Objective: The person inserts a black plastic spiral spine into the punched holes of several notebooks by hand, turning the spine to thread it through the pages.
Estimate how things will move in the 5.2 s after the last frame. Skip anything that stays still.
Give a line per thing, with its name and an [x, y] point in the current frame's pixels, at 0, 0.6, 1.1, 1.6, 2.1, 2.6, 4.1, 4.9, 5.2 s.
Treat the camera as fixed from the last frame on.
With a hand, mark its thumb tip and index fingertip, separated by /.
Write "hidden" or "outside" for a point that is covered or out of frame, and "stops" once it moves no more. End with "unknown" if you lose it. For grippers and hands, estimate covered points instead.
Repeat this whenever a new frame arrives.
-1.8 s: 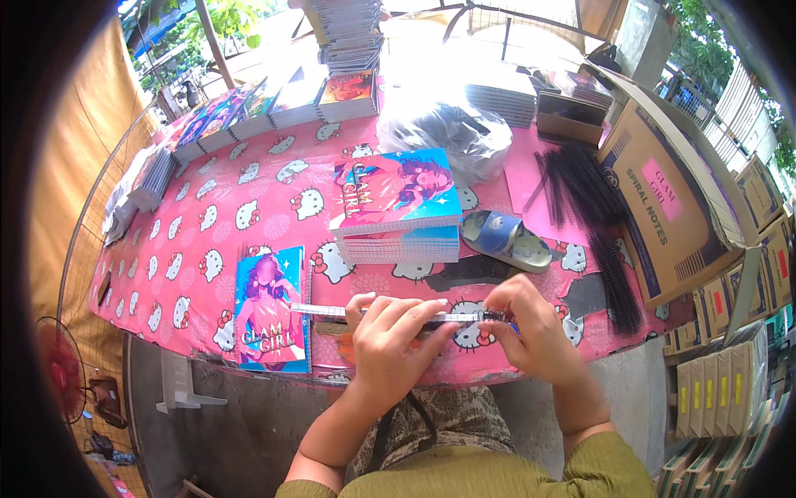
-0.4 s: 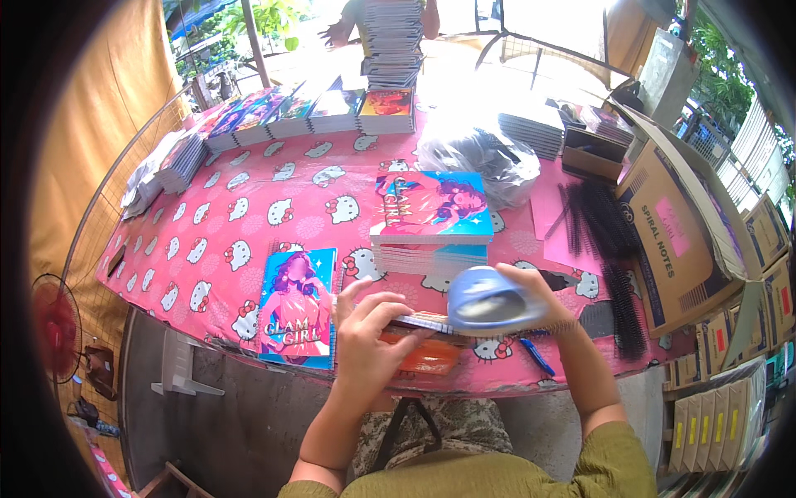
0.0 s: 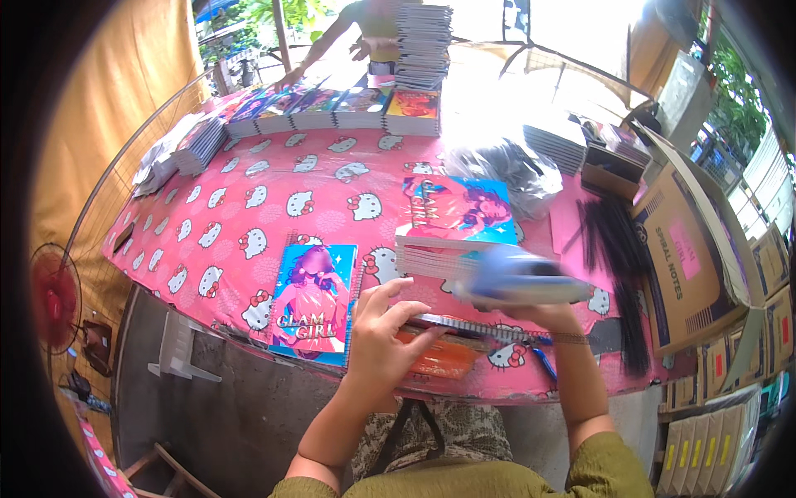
blue slide sandal: [522, 280] [427, 276] [570, 251] [542, 291] stops
blue-handled cutting pliers: [541, 355] [541, 355] [541, 355] [543, 350] [471, 390] [526, 352] stops
Glam Girl notebook: [445, 330] [433, 329] [440, 332] [396, 319] [397, 312] [280, 284] [313, 304] stops
Glam Girl notebook: [456, 210] [456, 210] [456, 210] [456, 210] [456, 210] [456, 210] [428, 320] [442, 316] [437, 318]
black plastic spiral coil: [504, 334] [465, 323] [445, 322] [450, 330] [455, 319] [270, 288] [352, 306] stops
left hand: [433, 330]/[423, 310] [395, 315]/[378, 287] [395, 314]/[381, 296] [440, 376]/[436, 363] [430, 373]/[437, 364] [215, 301]/[205, 298] [469, 337]/[476, 290] [489, 331]/[485, 316] [490, 335]/[489, 319]
right hand: [486, 307]/[486, 276] [445, 291]/[440, 261] [555, 292]/[569, 273] [533, 361]/[546, 337] [467, 402]/[467, 380] [529, 354]/[541, 334] [494, 346]/[501, 333] [622, 297]/[626, 289] [571, 313]/[571, 295]

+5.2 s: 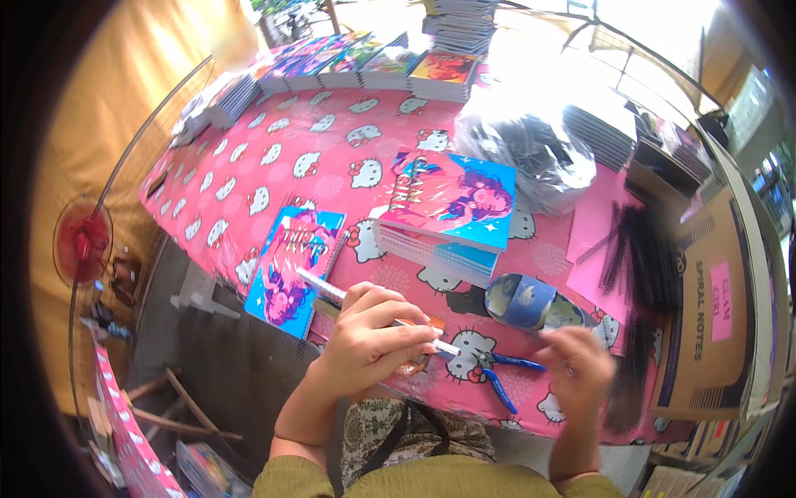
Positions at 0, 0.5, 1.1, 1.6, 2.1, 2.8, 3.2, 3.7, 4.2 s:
blue slide sandal: [535, 306] [535, 306] [535, 306] [583, 352] [550, 335] [448, 277] [375, 260] [559, 246] [534, 289]
Glam Girl notebook: [376, 315] [378, 311] [384, 315] [392, 313] [398, 317] [405, 314] [407, 312] [398, 313] [343, 300]
black plastic spiral coil: [575, 349] [500, 363] [488, 369] [487, 371] [485, 351] [442, 324] [423, 311] [388, 309] [388, 324]
left hand: [430, 349]/[431, 333] [433, 350]/[436, 334] [426, 356]/[425, 339] [426, 355]/[414, 340] [403, 334]/[381, 305] [372, 312]/[341, 276] [344, 293]/[330, 259] [324, 298]/[313, 278] [364, 377]/[357, 367]
right hand: [550, 347]/[555, 328] [475, 363]/[475, 346] [495, 345]/[509, 318] [517, 330]/[534, 301] [479, 324]/[489, 305] [423, 298]/[433, 265] [402, 286]/[402, 255] [554, 289]/[573, 276] [497, 385]/[523, 362]

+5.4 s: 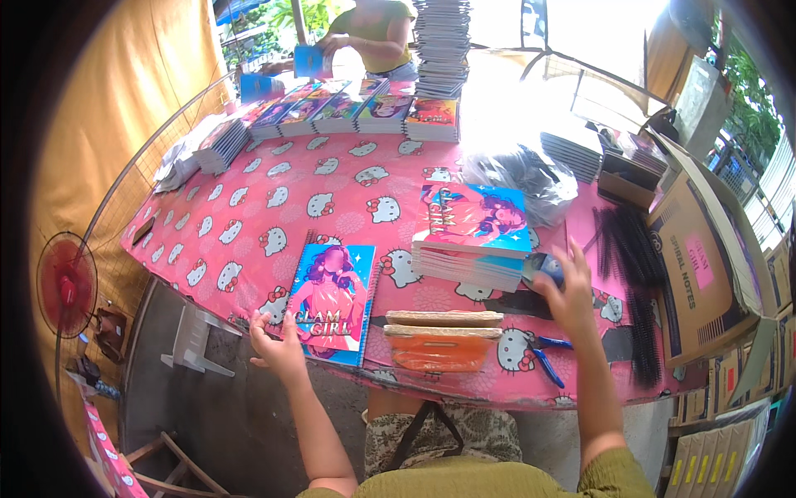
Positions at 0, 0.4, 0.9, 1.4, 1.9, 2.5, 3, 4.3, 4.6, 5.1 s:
blue slide sandal: [542, 270] [542, 270] [542, 270] [542, 270] [542, 270] [542, 270] [542, 270] [571, 292] [505, 289] [459, 279]
Glam Girl notebook: [473, 218] [511, 218] [486, 303] [442, 323] [454, 320] [455, 319] [451, 324] [464, 329] [462, 329] [448, 322]
black plastic spiral coil: hidden hidden hidden hidden [618, 304] [551, 341] [527, 343] [536, 340] [514, 332] [475, 318]
left hand: [290, 312]/[271, 313] [386, 292]/[356, 263] [418, 314]/[409, 286] [422, 340]/[363, 280] [508, 345]/[513, 313] [511, 341]/[506, 324] [503, 347]/[500, 334] [467, 336]/[447, 314] [453, 323]/[429, 297] [416, 303]/[391, 275]
right hand: [533, 283]/[558, 251] [549, 235]/[560, 230] [511, 334]/[509, 313] [533, 344]/[555, 303] [610, 314]/[610, 301] [543, 346]/[543, 333] [531, 339]/[539, 326] [513, 298]/[521, 284] [504, 309]/[505, 286] [481, 295]/[464, 268]

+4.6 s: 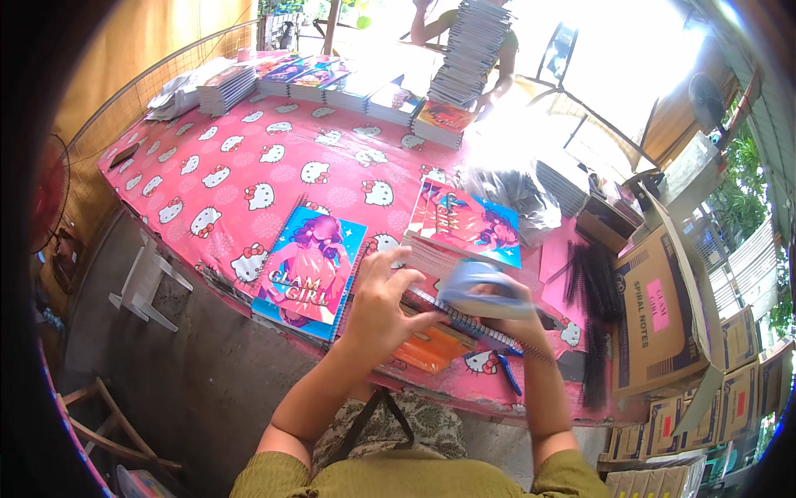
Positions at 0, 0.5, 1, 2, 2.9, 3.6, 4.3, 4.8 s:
blue slide sandal: [485, 290] [446, 272] [554, 248] [528, 290] stops
Glam Girl notebook: [448, 317] [434, 309] [443, 317] [416, 293] [310, 259] stops
Glam Girl notebook: [469, 224] [469, 224] [469, 224] [469, 224] [469, 224] [487, 221] [441, 306] [459, 314]
black plastic spiral coil: [485, 332] [454, 312] [451, 312] [456, 318] [299, 269] [346, 275] stops
left hand: [434, 313]/[417, 283] [401, 287]/[382, 255] [397, 285]/[391, 271] [443, 355]/[438, 352] [220, 242]/[195, 226] [370, 253]/[341, 208] [412, 301]/[376, 247] [436, 331]/[414, 266]
right hand: [480, 309]/[483, 288] [461, 292]/[451, 263] [532, 284]/[544, 273] [493, 380]/[513, 353] [504, 377]/[521, 360] [515, 247]/[535, 241] [460, 353]/[480, 314] [583, 334]/[594, 332]

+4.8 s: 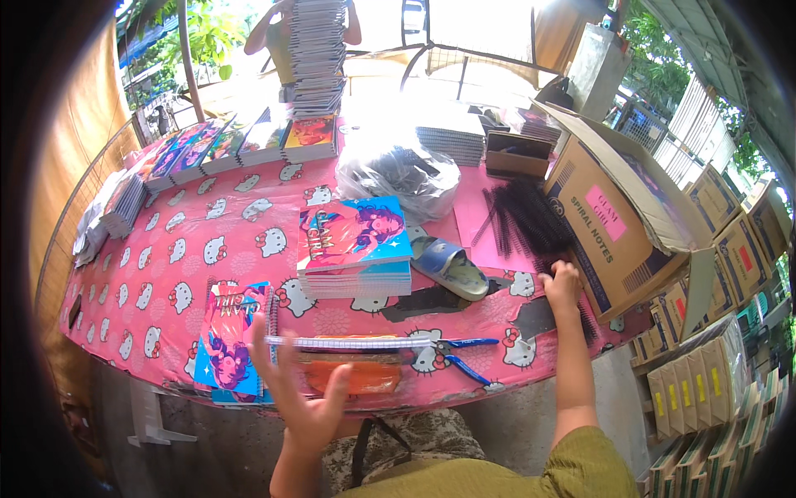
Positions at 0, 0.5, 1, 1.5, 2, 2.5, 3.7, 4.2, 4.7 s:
blue slide sandal: [448, 266] [448, 266] [448, 266] [448, 266] [463, 251] [437, 310] [360, 297] [326, 299] [447, 232]
black plastic spiral coil: hidden [498, 296] [449, 344] [433, 343] [449, 344] [444, 343] [396, 329] [374, 330] [350, 344]
left hand: [343, 367]/[280, 324] [406, 351]/[395, 328] [408, 350]/[394, 339] [408, 352]/[394, 341] [402, 352]/[381, 339] [404, 353]/[382, 340] [327, 345]/[294, 323] [299, 340]/[283, 319] [299, 346]/[281, 334]
right hand: [540, 277]/[551, 270] [487, 306]/[483, 290] [439, 354]/[434, 336] [424, 348]/[428, 334] [480, 274]/[491, 257] [453, 302]/[440, 283] [375, 316]/[358, 290] [354, 308]/[337, 285] [459, 265]/[466, 252]

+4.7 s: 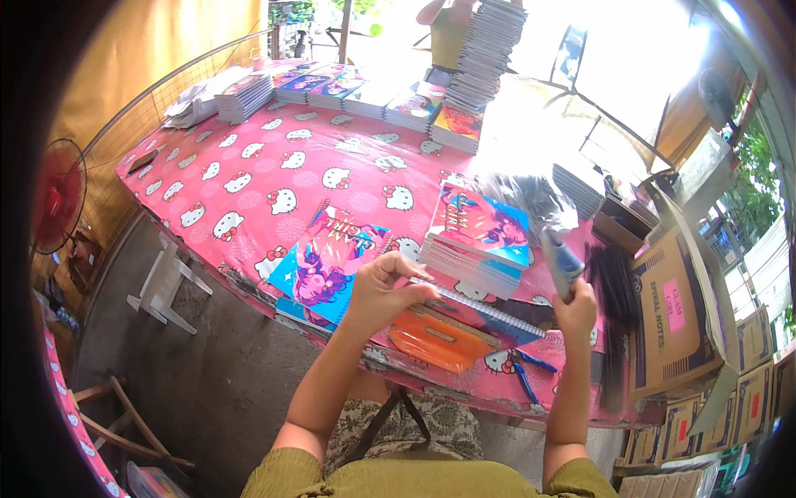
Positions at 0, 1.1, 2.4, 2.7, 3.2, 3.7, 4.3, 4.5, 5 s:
blue slide sandal: [562, 264] [573, 286] stops
blue-handled cutting pliers: [525, 370] [493, 388] [536, 368] stops
Glam Girl notebook: [479, 317] [438, 303] [333, 257] stops
Glam Girl notebook: [483, 224] [483, 224] [509, 235] [507, 282] [465, 317] [474, 319] [454, 313] [456, 315] [454, 320]
black plastic spiral coil: [485, 310] [488, 319] [298, 242] stops
black plastic spiral coil: hidden hidden hidden hidden hidden hidden hidden [601, 338] [561, 333]
left hand: [432, 293]/[423, 275] [458, 367]/[467, 360] [449, 338]/[451, 295] [447, 279]/[437, 243] [427, 320]/[392, 267] [458, 319]/[434, 274] [510, 339]/[512, 299] [518, 337]/[515, 309] [517, 341]/[504, 330]
right hand: [555, 296]/[565, 288] [485, 404]/[487, 378] [540, 250]/[552, 252] [537, 319]/[546, 311] [475, 362]/[500, 326] [598, 354]/[615, 350] [613, 345]/[620, 341] [599, 341]/[603, 334] [549, 341]/[553, 326]

